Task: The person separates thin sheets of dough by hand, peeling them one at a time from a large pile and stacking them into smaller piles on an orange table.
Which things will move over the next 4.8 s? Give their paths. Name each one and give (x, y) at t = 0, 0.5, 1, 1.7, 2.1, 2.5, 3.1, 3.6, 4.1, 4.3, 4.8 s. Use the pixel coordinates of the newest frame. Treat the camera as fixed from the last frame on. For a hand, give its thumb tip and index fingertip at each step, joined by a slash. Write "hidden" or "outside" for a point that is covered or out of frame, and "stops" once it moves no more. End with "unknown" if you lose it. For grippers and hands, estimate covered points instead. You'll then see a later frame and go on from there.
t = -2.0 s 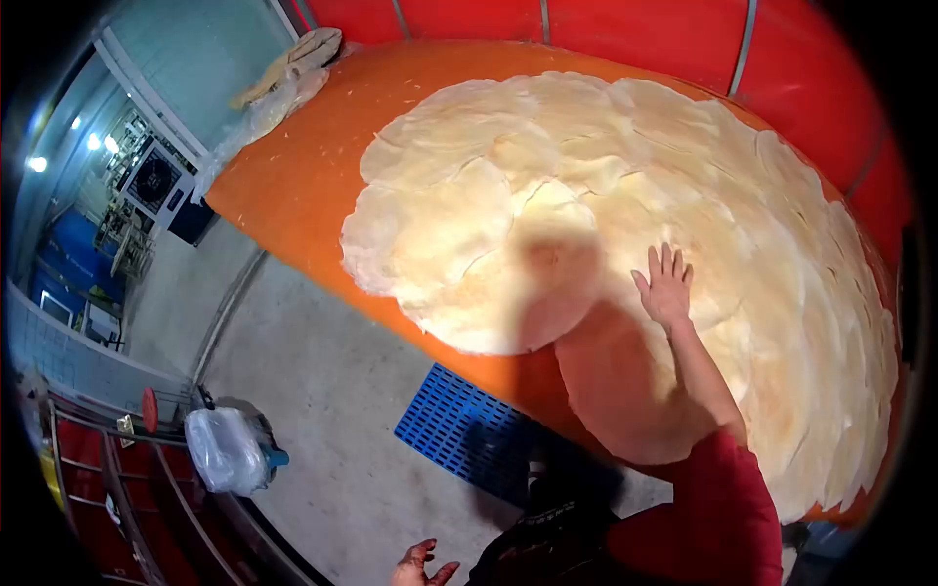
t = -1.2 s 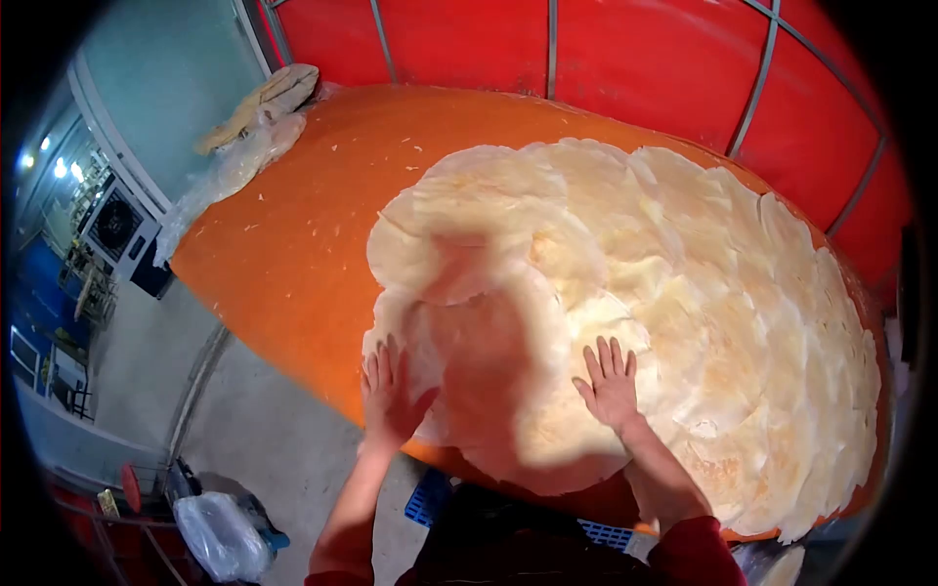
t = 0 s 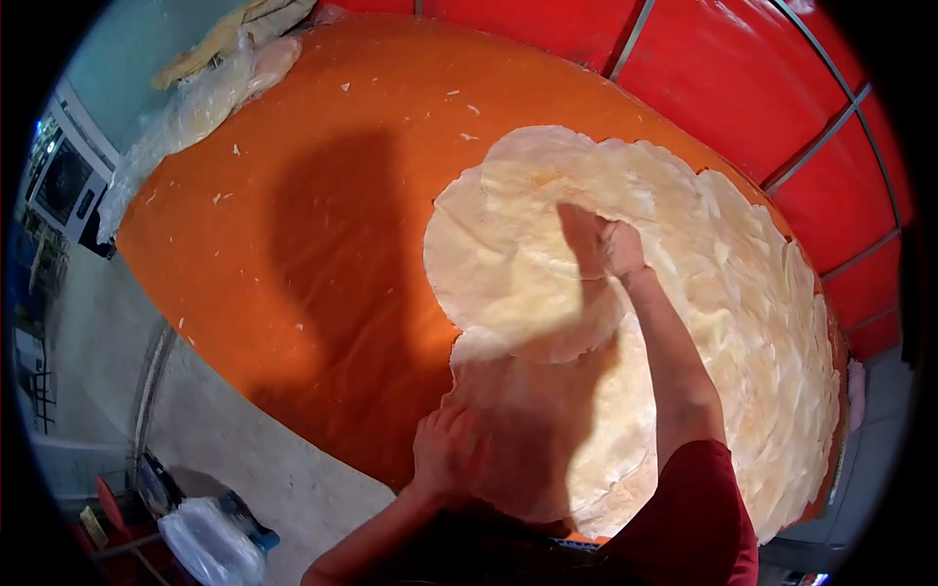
thin round dough sheet: (520, 264) (519, 268) (524, 267) (549, 383) (444, 335) (397, 337) (415, 348) stops
dough sheet with browned patch: hidden hidden hidden (603, 265) (603, 265) (619, 320) (655, 394) (696, 357) (678, 379) (632, 391) (622, 387)
thin round dough sheet: hidden hidden hidden hidden hidden hidden hidden (617, 409) (612, 442) hidden hidden
left hand: (490, 445)/(476, 412) (487, 347)/(486, 324) (472, 353)/(471, 317) (452, 418)/(473, 409) (335, 298)/(345, 274) (333, 344)/(306, 306) (585, 453)/(585, 438) (559, 432)/(566, 429) (559, 427)/(578, 406) (558, 430)/(563, 412) (552, 421)/(571, 408)
right hand: (593, 248)/(595, 229) (578, 252)/(574, 247) (538, 368)/(547, 321) (507, 494)/(520, 465) (666, 433)/(679, 418) (622, 411)/(626, 379) (611, 483)/(617, 456) (762, 389)/(758, 371) (636, 459)/(623, 420) (645, 391)/(663, 354) (623, 383)/(642, 351)

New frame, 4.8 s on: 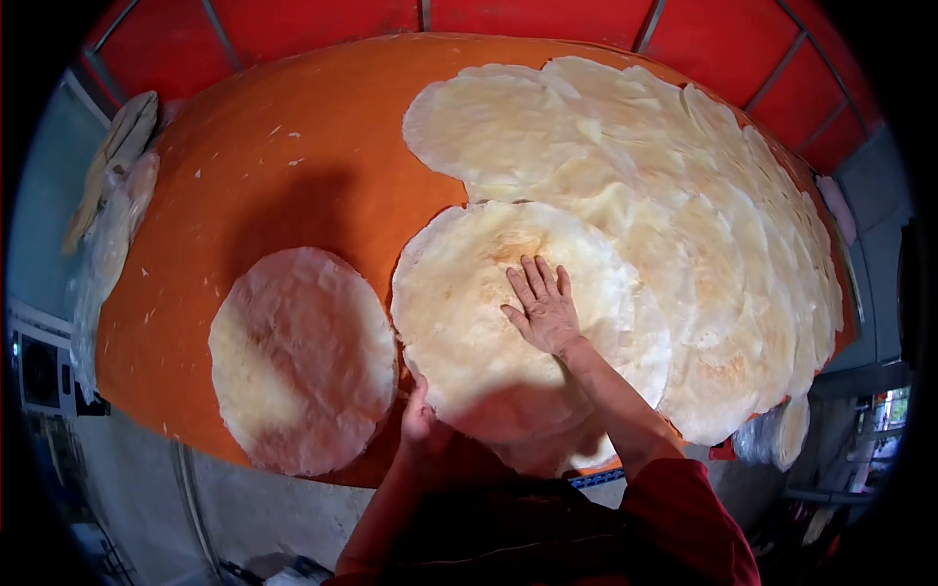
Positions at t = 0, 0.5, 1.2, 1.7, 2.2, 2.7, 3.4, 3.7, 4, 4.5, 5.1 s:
dough sheet with browned patch: (506, 315) (507, 313) (303, 356) stops
thin round dough sheet: hidden hidden (535, 352) (535, 352) (558, 349) (570, 350) (677, 277) (592, 351) (735, 185) (559, 340) (476, 306)
left hand: (424, 379)/(448, 358) (420, 348)/(426, 326) (257, 439)/(249, 427) (249, 438)/(212, 425) (479, 412)/(489, 398) (494, 411)/(499, 374) (481, 392)/(486, 384) (477, 391)/(486, 381) (484, 391)/(490, 384) (456, 377)/(481, 367) (390, 339)/(389, 311)
right hand: (505, 310)/(514, 269) (484, 430)/(478, 390) (348, 429)/(323, 413) (382, 433)/(357, 410) (497, 430)/(506, 389) (504, 423)/(516, 392) (745, 261)/(732, 225) (711, 364)/(697, 340) (829, 178)/(813, 130) (634, 424)/(609, 413) (556, 415)/(545, 386)

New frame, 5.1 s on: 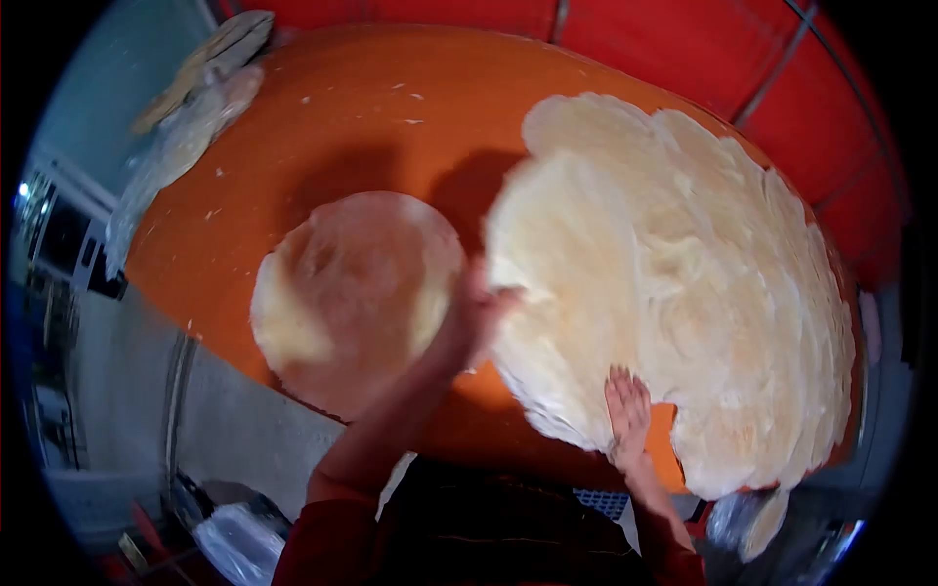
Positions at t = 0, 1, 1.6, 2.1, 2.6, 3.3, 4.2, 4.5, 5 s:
thin round dough sheet: (564, 300) (362, 311) (369, 297) (369, 297) (369, 297) (369, 297) hidden hidden hidden
thin round dough sheet: hidden (641, 243) (640, 241) (586, 349) (578, 336) hidden hidden hidden hidden
thin round dough sheet: (586, 132) (586, 132) (586, 132) (586, 132) (614, 132) (579, 339) (363, 294) (364, 296) (370, 299)
left hand: (512, 296)/(516, 273) (289, 355)/(258, 333) (562, 336)/(543, 305) (508, 333)/(511, 333) (529, 383)/(515, 359) (504, 381)/(496, 374) (284, 351)/(281, 339) (310, 377)/(295, 374) (437, 373)/(424, 349)
right hand: (606, 416)/(607, 386) (549, 250)/(546, 232) (633, 302)/(640, 304) (640, 232)/(641, 232) (652, 174)/(650, 169) (569, 442)/(567, 414) (431, 348)/(404, 330) (431, 366)/(404, 349) (660, 261)/(660, 252)

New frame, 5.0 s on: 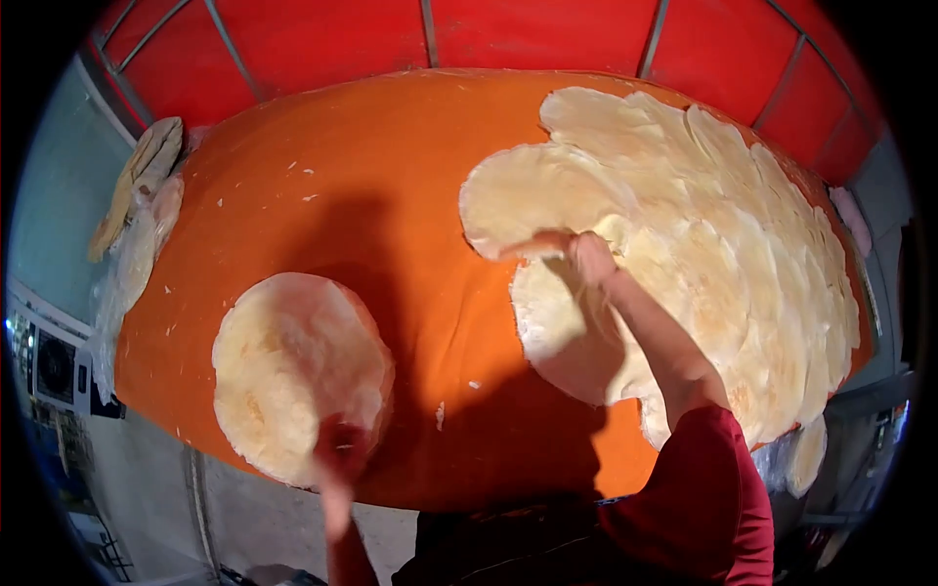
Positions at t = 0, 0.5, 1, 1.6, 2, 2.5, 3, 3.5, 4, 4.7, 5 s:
thin round dough sheet: (539, 202) (567, 321) (549, 344) (604, 238) (560, 355) (544, 363) (523, 377) (516, 381) stops
thin round dough sheet: hidden hidden hidden hidden hidden (623, 254) (622, 291) (699, 335) (718, 321) (711, 321) (700, 328)
left hand: (361, 436)/(345, 418) (546, 394)/(536, 375) (505, 412)/(511, 401) (503, 430)/(494, 406) (470, 406)/(484, 385) (505, 428)/(503, 408) (490, 435)/(461, 418) (674, 399)/(680, 392) (694, 361)/(687, 358) (681, 377)/(678, 364) (679, 376)/(676, 369)
right hand: (566, 260)/(565, 249) (565, 419)/(552, 396) (595, 366)/(596, 363) (652, 331)/(640, 321) (547, 452)/(539, 431) (583, 369)/(593, 331) (685, 321)/(682, 314) (752, 367)/(750, 372) (705, 378)/(696, 357) (697, 383)/(692, 368) (691, 371)/(688, 363)

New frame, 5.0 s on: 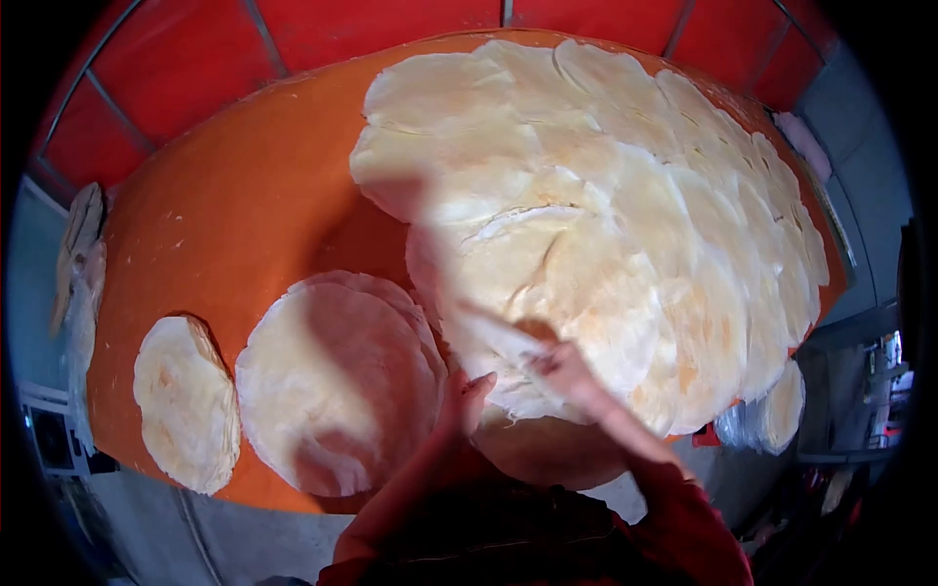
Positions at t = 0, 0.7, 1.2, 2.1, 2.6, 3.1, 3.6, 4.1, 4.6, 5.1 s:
thin round dough sheet: (542, 308) (709, 200) (396, 107) (314, 176) stops
creased thin dough sheet: (506, 374) (480, 296) (327, 269) (316, 267) (325, 264) (322, 266) (348, 392) (419, 369) (320, 288) (317, 277)
left hand: (494, 377)/(495, 367) (338, 258)/(335, 209) (242, 340)/(233, 296) (285, 369)/(274, 345) (287, 387)/(277, 367) (298, 405)/(289, 388) (262, 444)/(258, 408) (222, 345)/(214, 340) (248, 383)/(249, 370) (239, 416)/(230, 392)
right hand: (523, 367)/(523, 355) (707, 141)/(700, 119) (337, 177)/(316, 157) (358, 266)/(363, 271) (370, 262)/(374, 263) (363, 285)/(366, 291) (373, 524)/(329, 510) (370, 344)/(309, 315) (372, 364)/(341, 342) (541, 376)/(550, 337)

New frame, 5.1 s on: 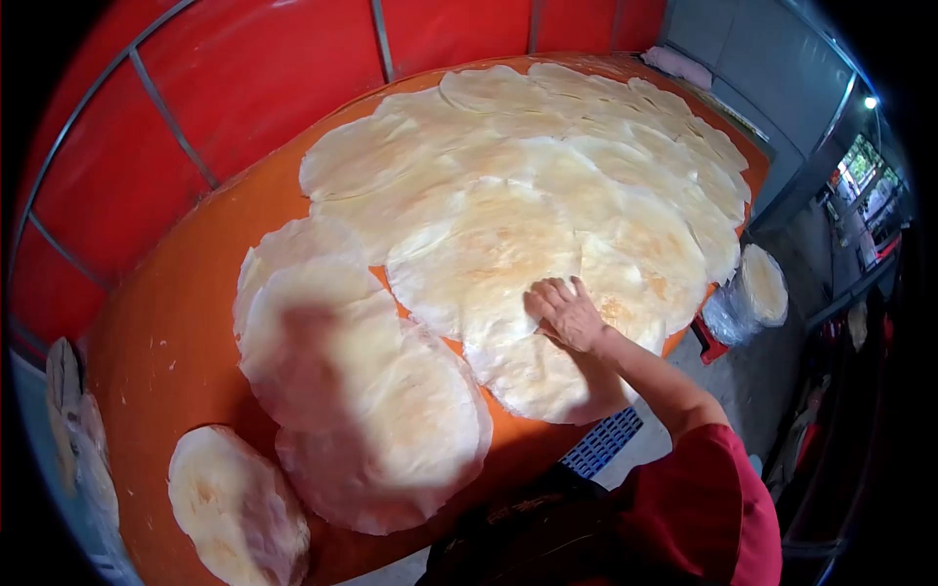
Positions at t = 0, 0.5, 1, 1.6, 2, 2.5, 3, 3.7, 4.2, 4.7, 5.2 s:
thin round dough sheet: (484, 264) (491, 261) (541, 281) (543, 281) (571, 231) (612, 165) (390, 336) (397, 325) stops
thin round dough sheet: hidden hidden hidden hidden (514, 313) (486, 308) (390, 397) hidden hidden hidden hidden
thin round dough sheet: hidden hidden hidden hidden hidden hidden (559, 318) (559, 318) (575, 311) (634, 270) (662, 128)
thin round dough sheet: hidden hidden hidden hidden hidden hidden hidden hidden hidden (631, 331) (499, 341)
left hand: (301, 479)/(285, 460) (503, 473)/(486, 417) (553, 337)/(530, 329) (564, 339)/(530, 310) (490, 373)/(490, 366) (407, 352)/(400, 326) (348, 457)/(337, 428) (512, 437)/(508, 422) (526, 400)/(528, 395) (606, 353)/(598, 337) (426, 415)/(420, 414)
right hand: (541, 330)/(534, 296) (532, 305)/(518, 290) (605, 349)/(588, 344) (577, 338)/(566, 328) (624, 186)/(620, 187) (585, 83)/(577, 96) (435, 323)/(430, 323) (545, 408)/(529, 352) (569, 395)/(563, 372) (696, 234)/(695, 230) (641, 169)/(628, 156)

